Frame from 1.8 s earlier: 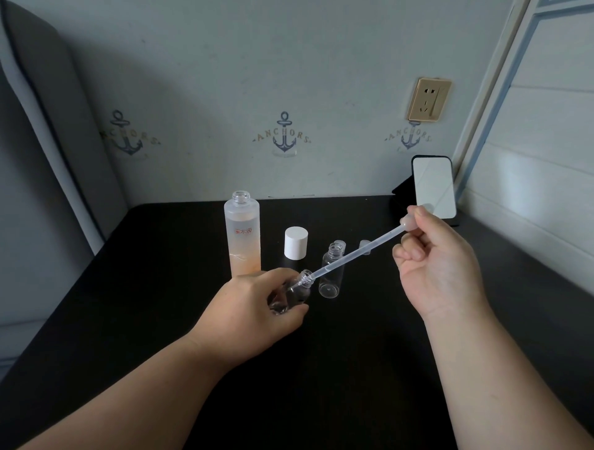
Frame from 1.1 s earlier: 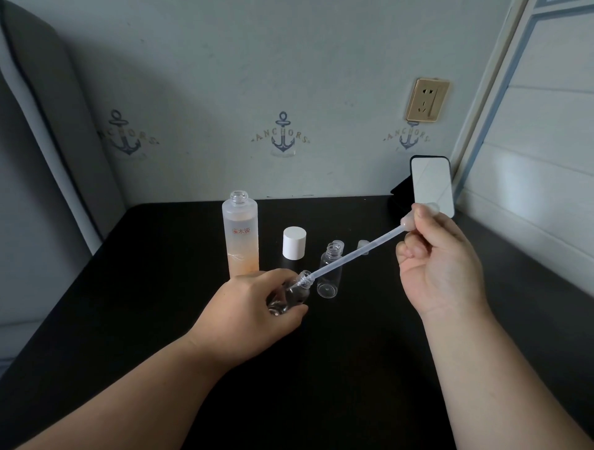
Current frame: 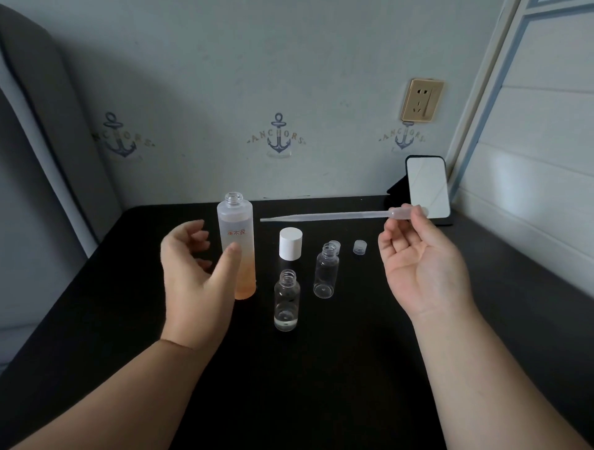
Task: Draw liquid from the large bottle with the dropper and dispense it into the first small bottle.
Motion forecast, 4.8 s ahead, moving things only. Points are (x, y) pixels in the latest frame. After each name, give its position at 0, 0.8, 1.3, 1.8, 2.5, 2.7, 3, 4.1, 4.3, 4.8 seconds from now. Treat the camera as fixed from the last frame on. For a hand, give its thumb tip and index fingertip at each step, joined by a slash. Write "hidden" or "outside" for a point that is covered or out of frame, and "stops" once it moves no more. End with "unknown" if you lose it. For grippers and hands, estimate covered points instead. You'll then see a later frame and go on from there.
clear plastic dropper: (345, 215) (350, 205) (355, 218) (326, 231) (336, 228) (349, 220) (359, 212) (364, 238) (364, 237) (362, 243)
large frosted bottle with orange base: (238, 245) (247, 243) (253, 249) (266, 256) (267, 256) (260, 251) (241, 240) (231, 243) stops
small clear bottle: (287, 302) (287, 302) (287, 302) (287, 302) (287, 302) (287, 302) (287, 302) (287, 302) (287, 301) (281, 290)
left hand: (233, 244)/(201, 222) (261, 257)/(247, 233) (257, 267)/(249, 234) (264, 273)/(256, 236) (265, 273)/(252, 233) (259, 269)/(245, 231) (252, 255)/(238, 232) (283, 271)/(275, 269) (306, 307)/(292, 272) (304, 305)/(302, 283)
right hand: (410, 209)/(398, 205) (413, 205)/(408, 205) (415, 207)/(421, 207) (378, 217)/(382, 216) (393, 211)/(386, 207) (410, 208)/(401, 206) (422, 208)/(413, 208) (416, 205)/(409, 207) (415, 205)/(410, 206) (410, 208)/(409, 209)

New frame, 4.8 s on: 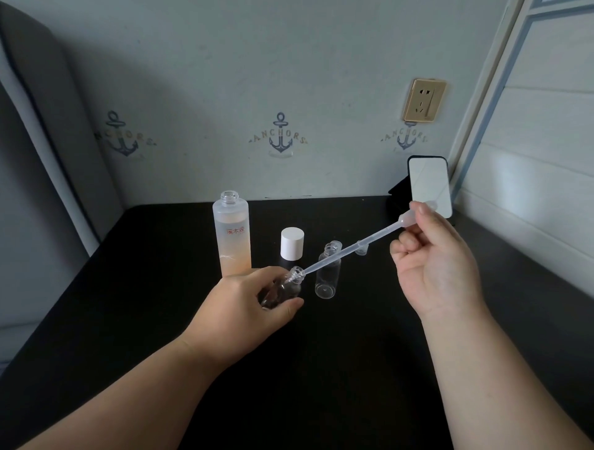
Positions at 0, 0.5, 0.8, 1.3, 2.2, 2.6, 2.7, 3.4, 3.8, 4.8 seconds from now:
clear plastic dropper: (364, 243) (358, 248) (360, 247) (370, 236) (347, 212) (350, 205) (350, 205) (366, 214) (367, 218) (344, 225)
large frosted bottle with orange base: (233, 243) (233, 243) (233, 243) (233, 243) (235, 244) (249, 242) (251, 244) (255, 245) (263, 253) (267, 254)
left hand: (305, 305)/(304, 283) (305, 305)/(308, 284) (306, 305)/(304, 287) (304, 302)/(291, 292) (254, 252)/(229, 227) (261, 259)/(245, 230) (264, 261)/(252, 231) (261, 265)/(252, 230) (263, 272)/(257, 230) (263, 273)/(252, 229)
right hand: (412, 208)/(411, 210) (407, 212)/(403, 212) (407, 213)/(409, 215) (427, 206)/(416, 202) (414, 209)/(403, 207) (418, 206)/(409, 207) (419, 205)/(411, 206) (421, 206)/(431, 208) (420, 205)/(430, 206) (398, 213)/(392, 208)

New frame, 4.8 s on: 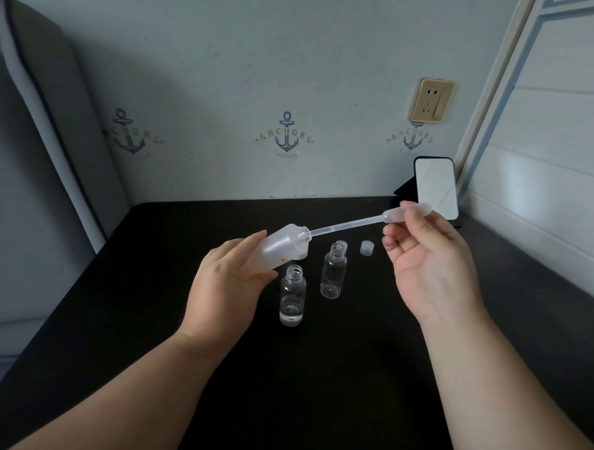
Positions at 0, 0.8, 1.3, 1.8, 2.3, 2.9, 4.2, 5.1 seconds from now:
clear plastic dropper: (351, 225) (371, 212) (374, 240) (377, 237) (373, 237) (378, 240) (369, 232) (361, 208)
large frosted bottle with orange base: (273, 252) (252, 240) stops
left hand: (268, 271)/(259, 228) (264, 255)/(247, 225) (274, 256)/(245, 222) (262, 261)/(267, 262) (312, 303)/(301, 279) (309, 296)/(301, 272) (311, 299)/(302, 273) (269, 256)/(245, 225)
right hand: (406, 213)/(400, 208) (435, 207)/(427, 206) (429, 210)/(420, 208) (431, 207)/(424, 206) (427, 205)/(427, 210) (426, 207)/(428, 209) (432, 209)/(425, 205) (427, 207)/(418, 206)

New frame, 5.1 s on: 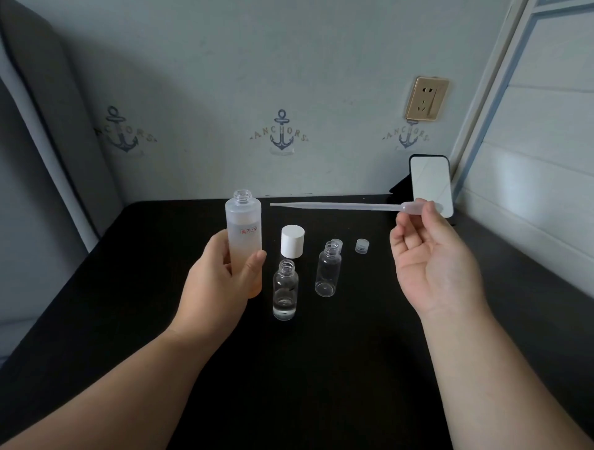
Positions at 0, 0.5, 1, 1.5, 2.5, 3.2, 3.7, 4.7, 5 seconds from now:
clear plastic dropper: (355, 206) (354, 205) (361, 202) (361, 214) (316, 230) (361, 205) (367, 233) stops
large frosted bottle with orange base: (245, 242) (248, 238) (249, 237) (255, 241) (265, 249) (245, 235) (240, 241) stops
left hand: (263, 255)/(238, 224) (258, 255)/(248, 232) (256, 256)/(244, 227) (254, 261)/(244, 226) (260, 267)/(249, 227) (250, 251)/(236, 225) (262, 253)/(230, 224) (305, 301)/(295, 281) (298, 298)/(295, 277)
right hand: (421, 205)/(412, 204) (420, 205)/(412, 204) (425, 204)/(420, 202) (418, 207)/(420, 209) (368, 220)/(361, 212) (426, 205)/(417, 204) (425, 207)/(419, 206) (422, 204)/(419, 206) (420, 205)/(419, 207)

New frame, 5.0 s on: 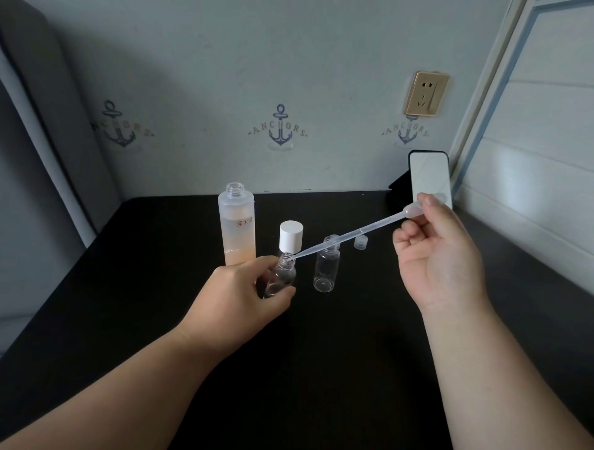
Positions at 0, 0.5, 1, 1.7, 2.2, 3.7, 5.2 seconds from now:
clear plastic dropper: (366, 229) (369, 234) (369, 233) (359, 225) (347, 203) (344, 218) (366, 202)
large frosted bottle with orange base: (239, 236) (239, 236) (239, 236) (239, 236) (240, 236) (263, 245) (253, 233)
left hand: (297, 293)/(294, 272) (298, 297)/(297, 265) (297, 294)/(294, 271) (246, 245)/(248, 246) (260, 248)/(237, 227) (258, 265)/(250, 223) (255, 255)/(242, 220)
right hand: (419, 200)/(418, 202) (419, 199)/(422, 204) (417, 201)/(422, 199) (421, 202)/(412, 199) (416, 201)/(401, 204) (396, 204)/(394, 202) (429, 198)/(422, 201)

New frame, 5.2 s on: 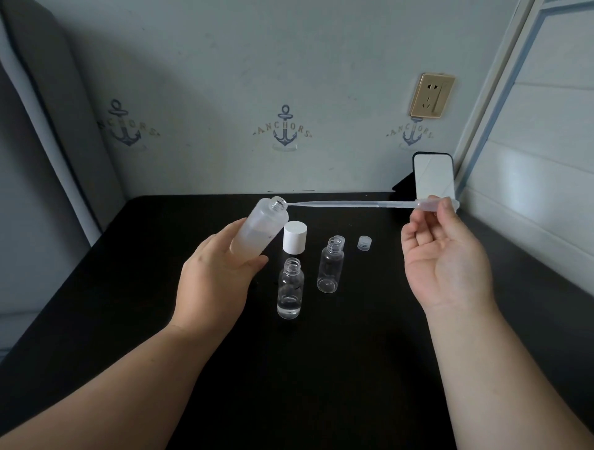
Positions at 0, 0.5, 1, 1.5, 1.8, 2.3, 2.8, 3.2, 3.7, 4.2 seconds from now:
clear plastic dropper: (371, 203) (373, 222) (371, 231) (370, 232) (373, 230) (373, 234) (373, 237) (369, 232) (359, 214) (350, 221)
left hand: (259, 255)/(246, 219) (265, 252)/(244, 222) (247, 241)/(226, 216) (292, 268)/(287, 266) (308, 295)/(297, 278) (305, 299)/(300, 279) (303, 296)/(298, 281) (302, 300)/(293, 283) (251, 252)/(253, 257) (264, 248)/(244, 222)
right hand: (434, 200)/(427, 203) (434, 203)/(423, 204) (428, 203)/(419, 203) (426, 203)/(418, 203) (426, 202)/(419, 202) (426, 201)/(424, 204) (423, 203)/(430, 208) (427, 202)/(425, 204) (421, 191)/(413, 198) (414, 216)/(406, 219)

